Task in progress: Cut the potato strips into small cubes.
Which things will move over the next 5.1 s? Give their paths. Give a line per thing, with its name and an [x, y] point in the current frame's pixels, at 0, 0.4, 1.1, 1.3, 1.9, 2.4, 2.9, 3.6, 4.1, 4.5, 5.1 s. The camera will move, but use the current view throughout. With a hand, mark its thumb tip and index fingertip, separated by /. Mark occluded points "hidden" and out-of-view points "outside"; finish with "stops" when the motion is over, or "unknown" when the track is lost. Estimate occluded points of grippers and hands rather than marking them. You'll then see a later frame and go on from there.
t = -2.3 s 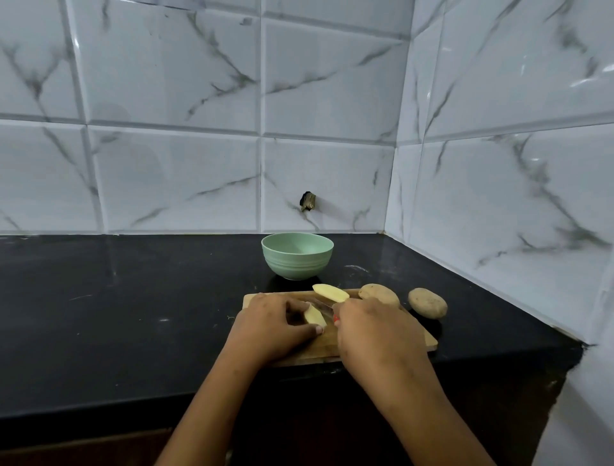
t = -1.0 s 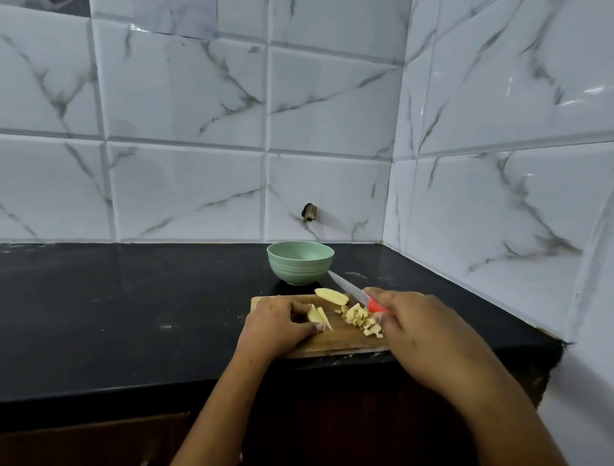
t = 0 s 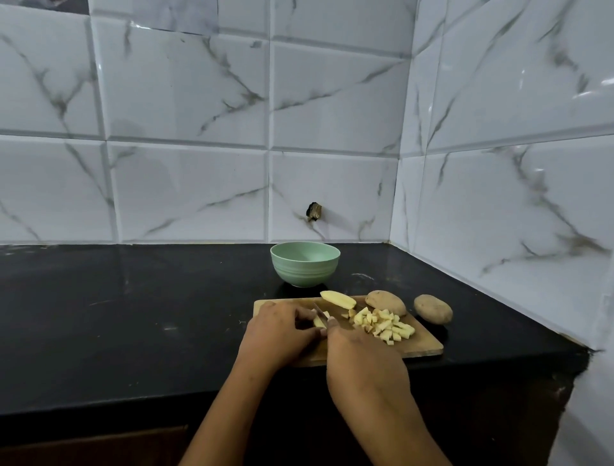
red-handled knife: [324, 320] [328, 322] [335, 325] [327, 327] [333, 340] [339, 352] [358, 325] [357, 328] [362, 331] [371, 336] [380, 347]
left hand: [323, 325]/[322, 313] [320, 321]/[323, 312] [321, 325]/[323, 315] [318, 325]/[323, 318] [315, 316]/[317, 320] [308, 315]/[313, 319] [343, 335]/[328, 301] [330, 318]/[328, 299] [323, 316]/[331, 302] [339, 322]/[334, 298] [300, 306]/[325, 299]
right hand: [343, 341]/[328, 299] [336, 333]/[324, 316] [355, 340]/[336, 302] [347, 340]/[329, 306] [329, 334]/[318, 325] [359, 369]/[339, 350] [367, 324]/[357, 294] [366, 328]/[358, 298] [370, 332]/[362, 302] [375, 338]/[366, 306] [384, 348]/[378, 314]

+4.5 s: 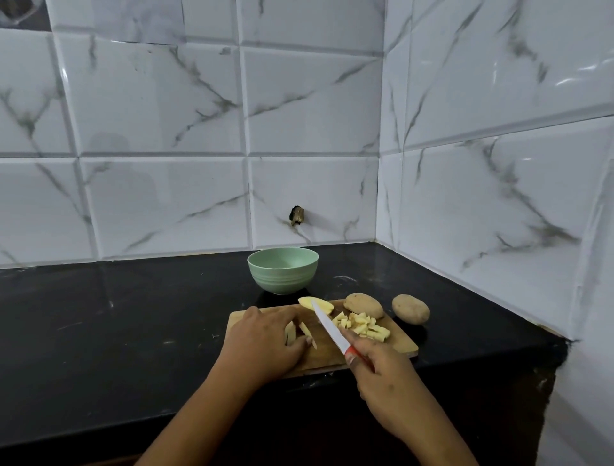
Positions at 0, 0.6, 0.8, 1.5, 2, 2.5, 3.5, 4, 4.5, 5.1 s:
red-handled knife: [342, 343] [350, 354] [346, 357] [327, 345] [331, 352] [328, 354] [308, 354] [316, 348] [335, 346] [324, 344]
peeled potato strips: [298, 333] [306, 337] [305, 336] [303, 339] [303, 341] [304, 341] [296, 342] [298, 341] [269, 322] [284, 320]
left hand: [312, 330]/[308, 305] [274, 316]/[300, 307] [295, 323]/[306, 314] [303, 331]/[310, 322] [301, 338]/[305, 327] [302, 333]/[300, 334] [296, 337]/[297, 336] [297, 344]/[294, 335] [267, 328]/[274, 309] [279, 316]/[278, 311]
right hand: [346, 345]/[338, 312] [354, 355]/[348, 319] [348, 357]/[342, 320] [336, 345]/[325, 308] [333, 355]/[342, 359] [339, 375]/[340, 365] [317, 391]/[319, 371] [323, 364]/[324, 360] [345, 353]/[343, 353] [331, 343]/[331, 354]

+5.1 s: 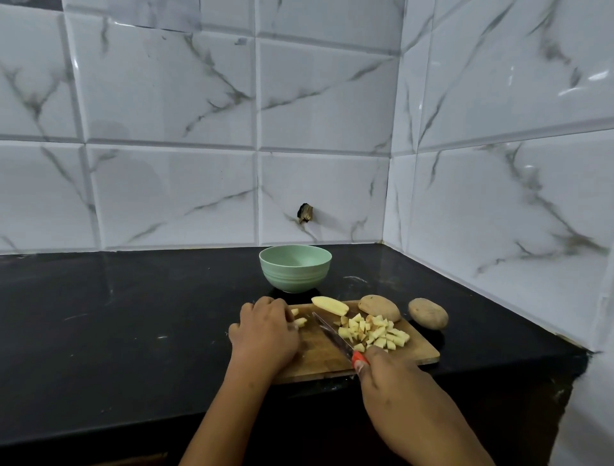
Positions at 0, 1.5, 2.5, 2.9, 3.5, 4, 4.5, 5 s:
red-handled knife: [346, 347] [338, 348] [321, 356] [318, 357] [312, 353] [362, 340] [355, 343] [350, 345]
peeled potato strips: [298, 320] [319, 339] [309, 342] [301, 345] [302, 343] [295, 328] [289, 315] [322, 336]
left hand: [295, 315]/[293, 310] [319, 332]/[317, 333] [307, 332]/[309, 335] [299, 332]/[303, 333] [294, 333]/[298, 337] [335, 327]/[338, 324] [289, 312]/[292, 302] [323, 328]/[325, 320]
right hand: [355, 346]/[353, 357] [353, 381]/[349, 362] [339, 389]/[340, 382] [334, 383]/[334, 369] [329, 389]/[331, 384] [371, 348]/[371, 356] [366, 349]/[365, 350] [361, 355]/[360, 349]

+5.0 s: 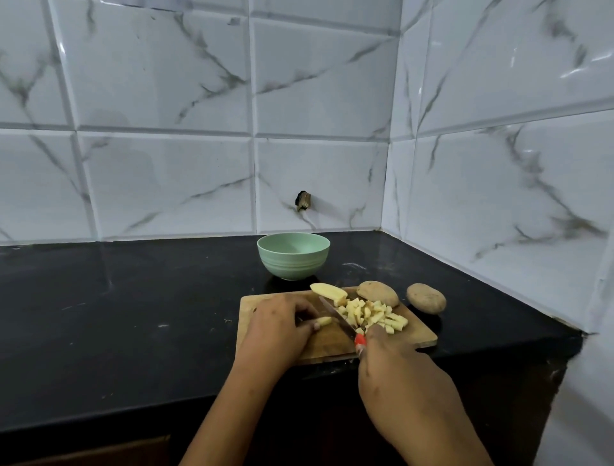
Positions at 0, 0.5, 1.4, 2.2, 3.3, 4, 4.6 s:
red-handled knife: [349, 330] [338, 329] [329, 335] [317, 336] [313, 331] [307, 334] [375, 320]
peeled potato strips: [321, 322] [319, 322] [313, 323] [307, 324] [301, 326] [306, 320] hidden
left hand: [322, 313]/[324, 306] [323, 316]/[324, 313] [310, 314]/[312, 307] [304, 319]/[306, 316] [300, 318]/[298, 324] [293, 320]/[293, 328] [330, 312]/[329, 310]
right hand: [360, 339]/[359, 333] [355, 351]/[347, 330] [343, 362]/[338, 343] [327, 364]/[326, 349] [324, 356]/[320, 341] [321, 360]/[319, 348] [383, 321]/[393, 354]

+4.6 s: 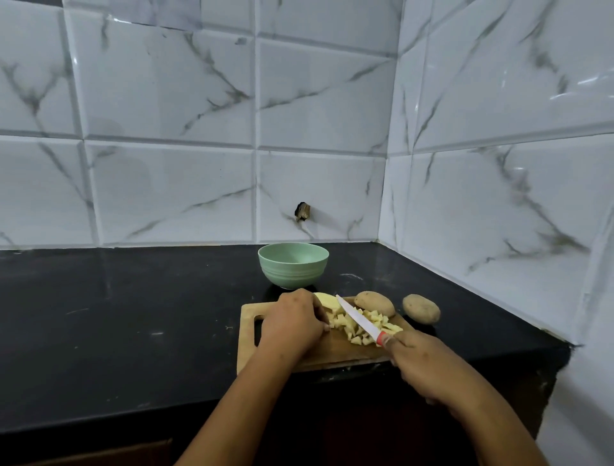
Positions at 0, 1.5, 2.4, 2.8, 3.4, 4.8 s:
red-handled knife: [371, 329] [353, 328] [337, 322] [329, 313] [325, 310] [320, 315]
peeled potato wedge: [327, 301] [303, 312] [313, 319] stops
left hand: [328, 320]/[327, 319] [299, 303]/[299, 289] [316, 323]/[307, 308] [315, 320]/[307, 308] [314, 322]/[304, 307] [313, 322]/[304, 314]
right hand: [379, 330]/[389, 362] [371, 336]/[362, 312] [346, 325]/[340, 305] [339, 313]/[331, 309] [335, 307]/[343, 309] [335, 316]/[328, 309]

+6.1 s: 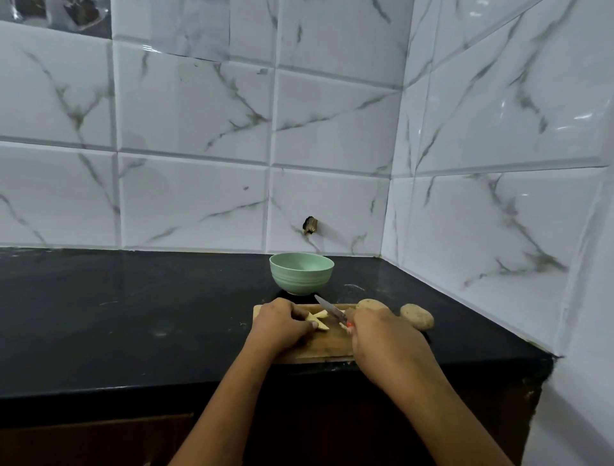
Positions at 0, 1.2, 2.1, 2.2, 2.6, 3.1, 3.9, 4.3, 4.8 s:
red-handled knife: [342, 316] [333, 335] [337, 309] [335, 309] [334, 311] [332, 310] [333, 315] [360, 320] [357, 339]
peeled potato wedge: [318, 320] [325, 326] [332, 327] [331, 325] [326, 327] stops
left hand: [315, 320]/[312, 314] [313, 319]/[308, 316] [335, 325]/[338, 312] [330, 323]/[337, 312] [295, 311]/[316, 315] [321, 324]/[329, 325] [329, 332]/[332, 324] [327, 330]/[327, 324] [321, 330]/[329, 321]
right hand: [359, 322]/[348, 318] [350, 353]/[331, 322] [344, 323]/[346, 319] [342, 324]/[345, 322] [341, 329]/[344, 329] [339, 329]/[335, 317] [333, 335]/[344, 336] [364, 323]/[358, 296] [366, 338]/[355, 305]

